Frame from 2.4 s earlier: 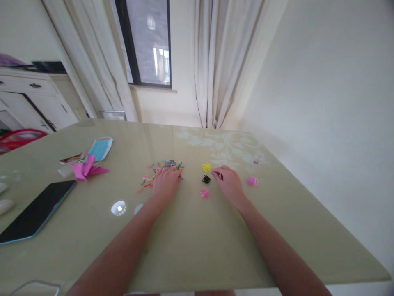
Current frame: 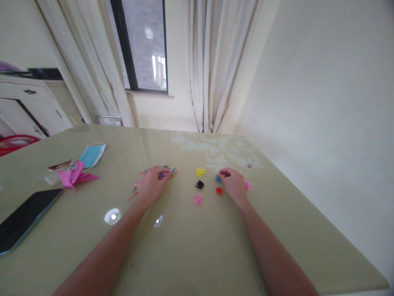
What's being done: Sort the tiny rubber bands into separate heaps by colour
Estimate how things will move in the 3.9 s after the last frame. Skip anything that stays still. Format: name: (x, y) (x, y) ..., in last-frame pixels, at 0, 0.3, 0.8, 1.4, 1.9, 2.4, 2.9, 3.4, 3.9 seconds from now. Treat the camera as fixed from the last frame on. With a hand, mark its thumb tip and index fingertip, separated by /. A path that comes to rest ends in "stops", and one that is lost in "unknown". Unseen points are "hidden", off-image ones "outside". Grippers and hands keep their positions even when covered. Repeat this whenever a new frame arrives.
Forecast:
pink rubber band: hidden hidden hidden (180, 175) (187, 179) (184, 177) (187, 177) (191, 183) (196, 189)
left hand: (170, 172)/(171, 173) (170, 173)/(170, 173) (169, 172)/(170, 172) (183, 177)/(181, 176) (189, 181)/(189, 181) (186, 176)/(185, 175) (189, 180)/(187, 177) (191, 182)/(190, 184) (190, 189)/(196, 192)
right hand: (219, 174)/(219, 174) (219, 172)/(218, 172) (217, 172)/(216, 174) (197, 180)/(198, 178) (194, 181)/(193, 183) (195, 187)/(195, 193) (199, 194)/(196, 199) (201, 183)/(199, 187) (204, 179)/(202, 183)

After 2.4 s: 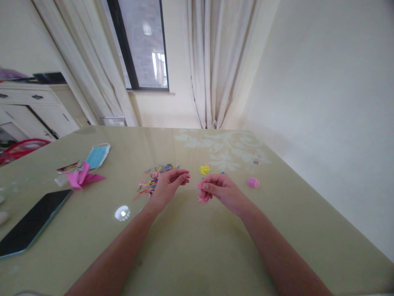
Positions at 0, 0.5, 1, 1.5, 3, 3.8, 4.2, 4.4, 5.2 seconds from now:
pink rubber band: (188, 175) (191, 176) (195, 182) (200, 188) hidden hidden hidden hidden hidden
blue rubber band: hidden hidden hidden hidden hidden (197, 177) (211, 190) (213, 194) (224, 173)
left hand: (190, 174)/(189, 173) (193, 178)/(192, 176) (195, 181)/(194, 182) (195, 187)/(201, 190) (173, 169)/(174, 169) (191, 178)/(195, 176) (186, 173)/(187, 171) stops
right hand: (200, 186)/(199, 191) (204, 192)/(201, 197) (206, 181)/(204, 185) (208, 177)/(207, 181) (204, 180)/(203, 183) (197, 179)/(195, 181) (205, 192)/(206, 188) (207, 198)/(210, 192) (226, 173)/(224, 174)

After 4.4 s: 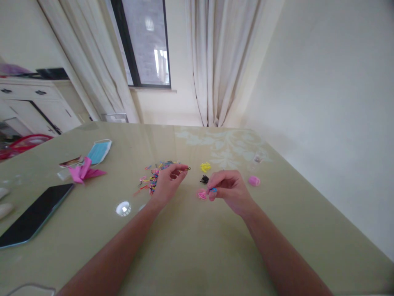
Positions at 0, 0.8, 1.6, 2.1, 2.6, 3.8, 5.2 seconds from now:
blue rubber band: (214, 191) (225, 171) hidden hidden hidden hidden hidden
black rubber band: (190, 168) (191, 170) (199, 178) (209, 168) (216, 160) (204, 178) hidden
yellow rubber band: hidden hidden (197, 177) (194, 175) (202, 167) hidden hidden
left hand: (188, 171)/(188, 169) (190, 171)/(189, 170) (196, 178)/(194, 178) (193, 176)/(192, 175) (201, 168)/(202, 168) (176, 168)/(177, 170) (185, 175)/(186, 171)
right hand: (207, 195)/(210, 189) (227, 171)/(225, 172) (199, 181)/(199, 180) (212, 167)/(211, 168) (218, 162)/(217, 162) (208, 180)/(205, 180) (211, 177)/(212, 179)

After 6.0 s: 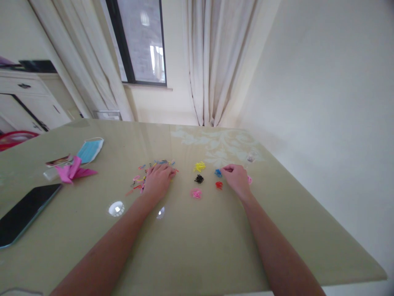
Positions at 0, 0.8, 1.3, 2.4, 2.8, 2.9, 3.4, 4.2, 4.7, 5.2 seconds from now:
blue rubber band: hidden (192, 173) (195, 175) (220, 169) hidden hidden hidden hidden hidden hidden
blue rubber band: hidden hidden hidden hidden hidden hidden (195, 176) (206, 176) (219, 170) hidden
left hand: (173, 174)/(173, 175) (188, 173)/(190, 171) (191, 177)/(193, 174) (174, 175)/(177, 177) (182, 166)/(182, 168) (184, 166)/(184, 166) (195, 176)/(195, 176) (177, 177)/(179, 176) (177, 177)/(177, 179) (181, 166)/(181, 166)
right hand: (222, 170)/(222, 172) (197, 176)/(198, 175) (196, 178)/(197, 178) (221, 169)/(221, 171) (221, 167)/(221, 169) (218, 166)/(217, 168) (197, 179)/(197, 179) (208, 175)/(206, 182) (220, 169)/(218, 170) (221, 168)/(217, 169)

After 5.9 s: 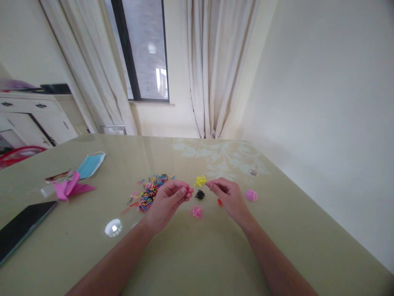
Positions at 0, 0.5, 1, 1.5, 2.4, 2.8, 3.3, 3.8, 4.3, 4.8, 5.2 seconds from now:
red rubber band: (190, 191) (194, 193) (220, 200) hidden hidden hidden hidden hidden hidden hidden hidden
red rubber band: hidden hidden hidden hidden hidden (187, 184) (195, 198) (220, 198) hidden hidden hidden
left hand: (188, 189)/(187, 188) (194, 191)/(195, 190) (172, 191)/(174, 190) (170, 187)/(173, 188) (172, 185)/(172, 187) (184, 185)/(184, 183) (194, 200)/(194, 199) (217, 199)/(220, 200) (171, 186)/(163, 181) (170, 188)/(170, 187) (168, 186)/(171, 187)
right hand: (209, 183)/(206, 186) (196, 195)/(194, 195) (220, 197)/(221, 199) (222, 196)/(221, 196) (214, 190)/(214, 191) (206, 195)/(206, 197) (206, 194)/(206, 195) (223, 176)/(223, 178) (196, 186)/(193, 187) (182, 182)/(181, 183) (179, 184)/(178, 186)

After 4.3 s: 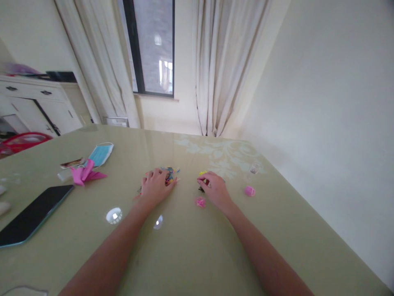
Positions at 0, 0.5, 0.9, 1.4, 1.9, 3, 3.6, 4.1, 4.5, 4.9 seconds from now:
red rubber band: hidden hidden hidden (179, 182) (185, 173) (201, 193) (211, 189) (216, 195) (216, 195) hidden
yellow rubber band: hidden hidden hidden hidden hidden hidden hidden hidden (173, 185) (184, 178)
left hand: (176, 179)/(168, 174) (175, 181)/(175, 180) (173, 179)/(175, 180) (176, 180)/(177, 179) (180, 177)/(181, 178) (197, 194)/(199, 196) (186, 183)/(188, 182) (171, 182)/(173, 184) (171, 179)/(174, 180) (180, 176)/(184, 176)
right hand: (199, 180)/(196, 181) (186, 175)/(185, 177) (183, 177)/(182, 179) (206, 184)/(206, 184) (211, 190)/(213, 189) (203, 193)/(203, 193) (212, 185)/(212, 188) (220, 188)/(221, 192) (221, 186)/(226, 194) (208, 185)/(209, 189)

